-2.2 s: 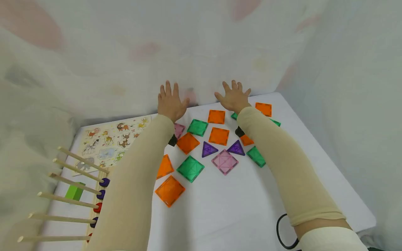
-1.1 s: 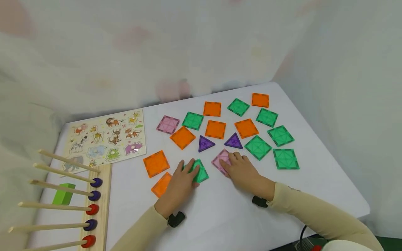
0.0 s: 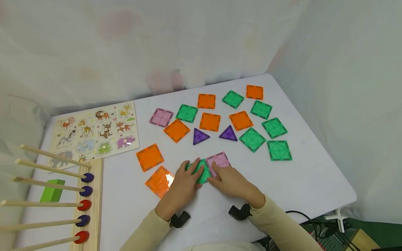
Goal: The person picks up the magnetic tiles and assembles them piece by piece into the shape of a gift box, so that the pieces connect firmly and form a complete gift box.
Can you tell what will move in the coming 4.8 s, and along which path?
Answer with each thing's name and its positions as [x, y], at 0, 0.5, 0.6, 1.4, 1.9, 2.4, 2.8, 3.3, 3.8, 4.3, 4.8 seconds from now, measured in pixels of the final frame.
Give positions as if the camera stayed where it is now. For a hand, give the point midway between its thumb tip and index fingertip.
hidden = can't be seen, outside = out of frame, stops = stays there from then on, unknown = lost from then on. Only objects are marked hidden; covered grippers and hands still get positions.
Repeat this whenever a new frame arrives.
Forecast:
green square magnetic tile: [200, 172] [201, 176] [201, 176] [199, 183] [199, 183] [199, 183] [199, 183] [189, 186] stops
pink square magnetic tile: [219, 165] [220, 168] [220, 169] [220, 176] [220, 176] [220, 176] [215, 177] [204, 179] [207, 171] stops
orange square magnetic tile: [161, 182] [161, 182] [161, 182] [161, 182] [165, 181] [173, 173] [176, 166] [184, 163] stops
orange square magnetic tile: [210, 122] [210, 122] [210, 122] [210, 122] [210, 122] [210, 122] [210, 122] [210, 122] [208, 123] [212, 120] [205, 158]
left hand: [199, 176] [199, 180] [199, 181] [185, 181] [159, 192] [167, 182] [171, 172] [182, 174] [182, 177] stops
right hand: [206, 173] [222, 166] [221, 169] [231, 163] [214, 148] [197, 171] [198, 184] [189, 180] [203, 127] [207, 123] [202, 163]

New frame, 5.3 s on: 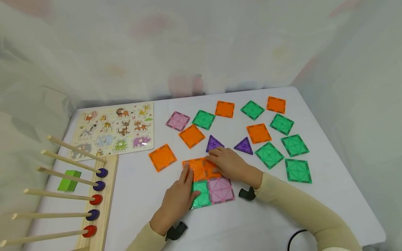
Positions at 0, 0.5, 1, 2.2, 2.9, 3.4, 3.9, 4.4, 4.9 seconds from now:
orange square magnetic tile: [192, 136] [192, 136] [192, 136] [193, 136] [184, 147] [173, 179] [174, 168] stops
green square magnetic tile: [203, 119] [203, 119] [203, 119] [202, 120] [211, 123] [243, 171] [241, 161] [239, 158] [237, 157]
purple triangular magnetic tile: [214, 144] [214, 138] [215, 135] hidden hidden [231, 130] stops
left hand: [192, 182] [193, 175] [193, 175] [189, 142] [180, 151] [169, 185] [169, 173] stops
right hand: [204, 166] [206, 156] [208, 153] [198, 124] [207, 127] [240, 174] [238, 165] [236, 161] [233, 161]

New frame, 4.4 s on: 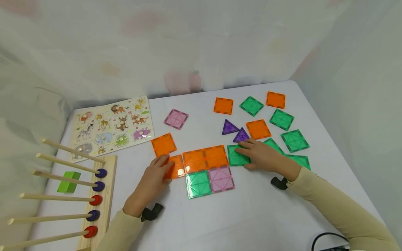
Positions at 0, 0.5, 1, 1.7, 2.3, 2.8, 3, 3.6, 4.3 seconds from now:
purple triangular magnetic tile: [242, 136] [242, 136] [242, 136] [242, 136] [242, 136] [242, 136] [242, 136] [242, 136] [265, 129]
left hand: [167, 172] [169, 171] [172, 170] [181, 167] [176, 162] [168, 144] [169, 143] [173, 145] [174, 144]
right hand: [236, 159] [232, 159] [229, 159] [221, 158] [221, 159] [243, 134] [253, 130] [250, 128] [245, 130]

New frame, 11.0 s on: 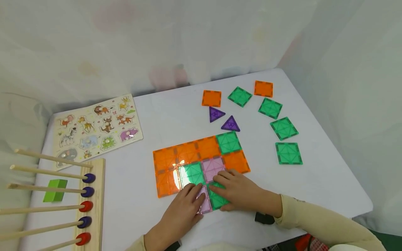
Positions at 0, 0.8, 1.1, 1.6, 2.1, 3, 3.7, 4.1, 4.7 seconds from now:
green square magnetic tile: [289, 153] [289, 153] [290, 153] [259, 133] [181, 133] stops
green square magnetic tile: [284, 128] [284, 128] [284, 128] [284, 128] [284, 128] [277, 127] [239, 119] [199, 132] [202, 131]
right hand: [210, 201] [225, 185] [282, 155] [255, 138] [177, 135] [266, 123] [229, 119] [191, 131] [201, 123]

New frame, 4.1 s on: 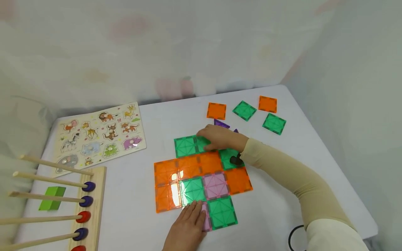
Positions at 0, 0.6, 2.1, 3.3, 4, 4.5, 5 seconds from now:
orange square magnetic tile: [166, 172] [166, 172] [166, 172] [166, 171] [172, 168] [176, 166] [177, 166]
orange square magnetic tile: [169, 197] [169, 197] [169, 197] [168, 197] [175, 194] [178, 192] [179, 192]
purple triangular magnetic tile: [220, 123] hidden [254, 129] [261, 131] stops
purple triangular magnetic tile: [236, 131] hidden [268, 149] [275, 152] stops
left hand: [201, 224] [202, 224] [203, 225] [144, 185] [164, 188] [174, 189] [176, 189]
right hand: [196, 142] [206, 133] [256, 140] [230, 167] [193, 137] [184, 135] [185, 147]

